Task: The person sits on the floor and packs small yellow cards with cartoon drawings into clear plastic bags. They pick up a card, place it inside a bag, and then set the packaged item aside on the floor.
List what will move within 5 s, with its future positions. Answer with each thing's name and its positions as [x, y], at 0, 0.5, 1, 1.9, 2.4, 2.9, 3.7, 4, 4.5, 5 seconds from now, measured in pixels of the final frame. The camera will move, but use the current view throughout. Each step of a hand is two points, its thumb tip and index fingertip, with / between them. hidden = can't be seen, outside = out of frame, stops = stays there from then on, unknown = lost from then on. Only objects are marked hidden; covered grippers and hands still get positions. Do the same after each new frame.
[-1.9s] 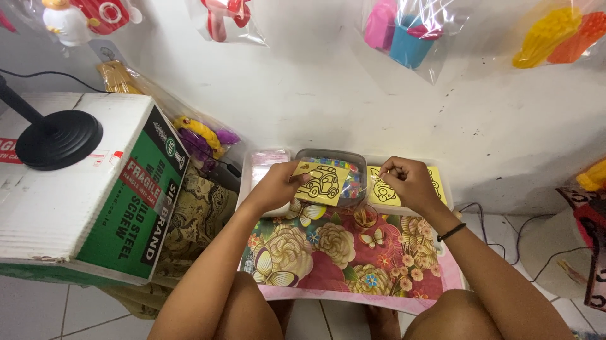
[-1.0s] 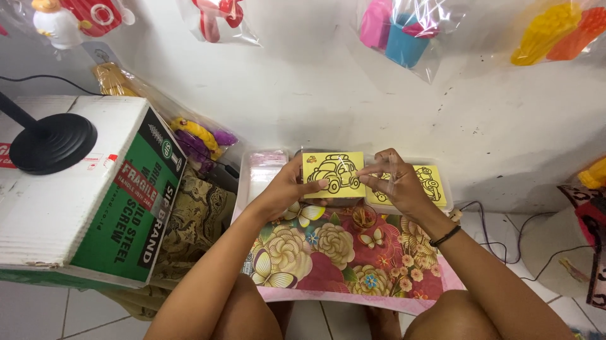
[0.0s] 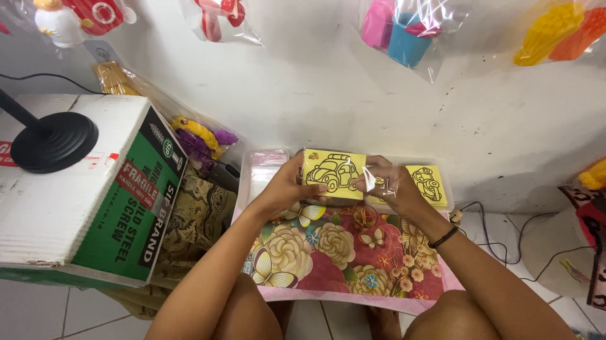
yellow car card in clear bag: [333, 174] [331, 173] [310, 160] [297, 156] [300, 158] [306, 159] [320, 168] [325, 173] [339, 183] [337, 184]
small multicolored packet: hidden hidden hidden hidden hidden [369, 165] [357, 168] [338, 172] [331, 178] [331, 179]
left hand: [329, 189]/[326, 160] [326, 189]/[325, 159] [302, 171]/[296, 146] [291, 170]/[281, 146] [290, 171]/[287, 149] [300, 173]/[293, 148] [316, 182]/[312, 156] [317, 186]/[317, 158] [331, 187]/[333, 167] [324, 180]/[327, 172]
right hand: [356, 189]/[355, 182] [358, 190]/[346, 185] [364, 184]/[355, 178] [347, 185]/[350, 176] [355, 175]/[356, 176] [365, 163]/[363, 155] [361, 173]/[372, 150] [353, 179]/[364, 150] [348, 178]/[352, 177] [343, 181]/[350, 184]

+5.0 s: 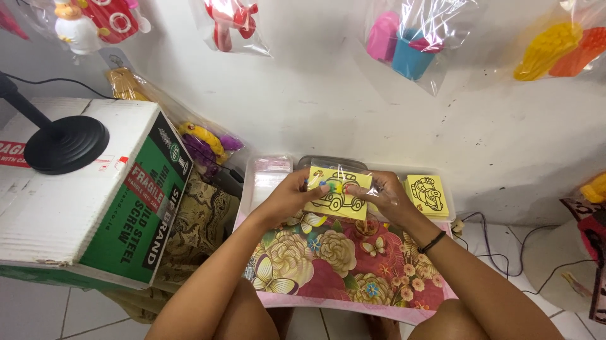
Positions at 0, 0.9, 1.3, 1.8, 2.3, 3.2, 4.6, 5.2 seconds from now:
yellow car card in clear bag: [338, 193] [329, 184] [330, 187] [331, 193] [329, 206] [337, 201] [332, 192] [334, 202]
small multicolored packet: [332, 187] [322, 191] [327, 195] [331, 205] [325, 221] [335, 211] hidden [335, 213]
left hand: [326, 188]/[329, 181] [324, 186]/[322, 172] [329, 193]/[329, 174] [319, 177]/[325, 175] [321, 180]/[327, 182] [320, 178]/[324, 177] [312, 186]/[311, 182] [310, 186]/[313, 185]
right hand: [344, 189]/[352, 192] [394, 153]/[362, 158] [355, 187]/[351, 173] [351, 200]/[347, 191] [348, 190]/[346, 193] [359, 174]/[352, 181] [350, 186]/[351, 180] [353, 184]/[354, 181]

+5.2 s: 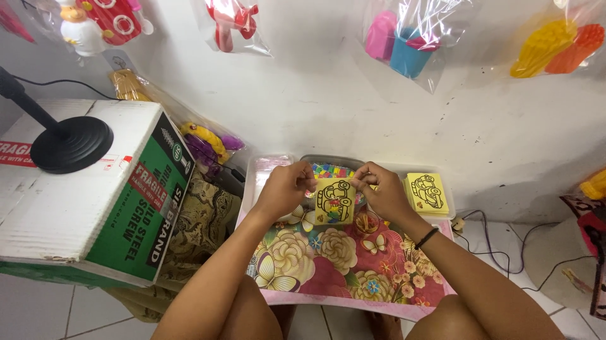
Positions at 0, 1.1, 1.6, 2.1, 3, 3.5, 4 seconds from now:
yellow car card in clear bag: [334, 200] [347, 199] [451, 192] [523, 316] outside outside outside
small multicolored packet: [335, 211] [349, 209] [446, 208] hidden hidden hidden hidden
left hand: [310, 185]/[313, 184] [327, 187]/[327, 174] [312, 201]/[324, 184] [314, 204]/[322, 191] [272, 199]/[277, 188] [275, 201]/[279, 192] [274, 199]/[279, 194]
right hand: [353, 182]/[353, 179] [366, 184]/[366, 170] [478, 187]/[477, 180] [544, 326]/[545, 321] outside outside outside

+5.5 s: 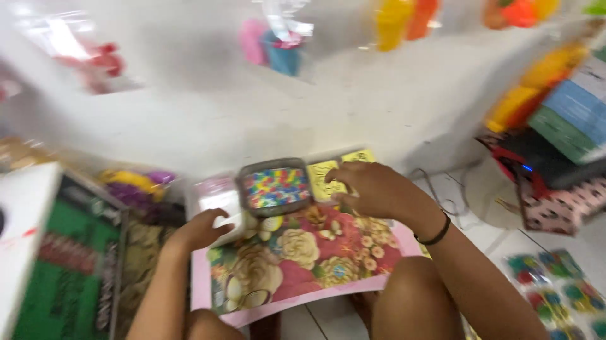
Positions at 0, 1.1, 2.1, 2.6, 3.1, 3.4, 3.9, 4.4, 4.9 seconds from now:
clear plastic bag: hidden hidden [286, 219] [280, 188] [291, 226] [293, 228] [289, 223] [285, 213] [284, 221]
left hand: [231, 226]/[228, 216] [229, 226]/[237, 222] [268, 228]/[273, 226] [253, 201]/[249, 185] [273, 214]/[276, 194] [282, 226]/[286, 228] [280, 223]/[274, 219] [280, 217]/[274, 214] [270, 191]/[286, 209]
right hand: [334, 199]/[330, 182] [296, 265]/[302, 253] [310, 228]/[297, 218] [304, 181]/[303, 177] [293, 196]/[297, 202] [294, 195]/[298, 206] [308, 179]/[309, 183] [298, 204]/[292, 189] [290, 211]/[289, 213]

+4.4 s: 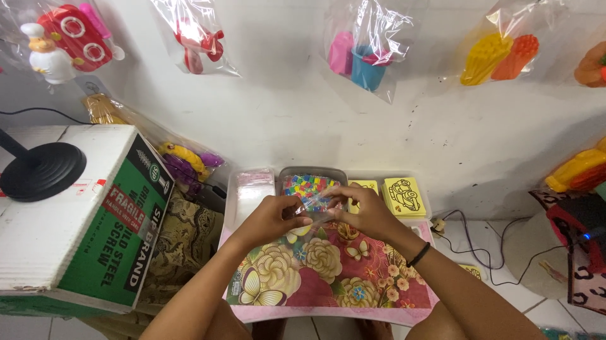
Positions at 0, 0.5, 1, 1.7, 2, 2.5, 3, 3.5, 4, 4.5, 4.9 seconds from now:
clear plastic bag: [313, 219] [314, 227] [300, 221] stops
yellow fish card: [364, 191] [364, 191] [364, 191] [364, 191] [364, 191] [366, 193] [373, 178] [358, 172] [361, 175] [351, 182] [335, 196]
left hand: [308, 222]/[301, 219] [303, 196]/[314, 216] [300, 217]/[295, 214] [293, 223]/[290, 218] [292, 222]/[290, 218] [292, 223]/[289, 217] [293, 224]/[290, 220] [294, 227]/[291, 221] [297, 228]/[292, 223] [299, 224]/[296, 221] [302, 213]/[299, 213]
right hand: [329, 212]/[323, 196] [323, 217]/[323, 219] [362, 189]/[350, 178] [368, 212]/[370, 195] [363, 210]/[365, 192] [372, 203]/[374, 184] [379, 194]/[383, 155] [363, 178]/[364, 168] [362, 179]/[364, 172] [360, 185]/[362, 179] [354, 190]/[347, 185]

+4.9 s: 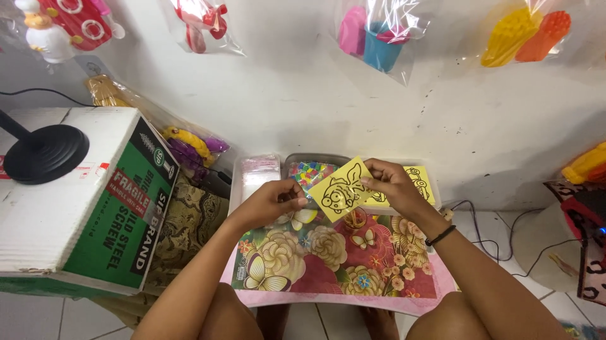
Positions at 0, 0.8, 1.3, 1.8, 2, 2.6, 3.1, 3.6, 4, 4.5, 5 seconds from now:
yellow fish card: [342, 190] [334, 201] [327, 201] [320, 208] [319, 210] [311, 223] [303, 225] [296, 221] stops
small wooden stick: hidden hidden hidden hidden hidden hidden hidden hidden hidden [357, 215] [366, 195]
right hand: [361, 180]/[354, 175] [354, 188]/[340, 167] [350, 189]/[340, 169] [353, 175]/[335, 178] [348, 181]/[332, 177] [341, 188]/[328, 193] [337, 197]/[337, 204] [358, 232]/[351, 223] [359, 230]/[355, 229] [362, 219]/[360, 223] [365, 201]/[362, 204]

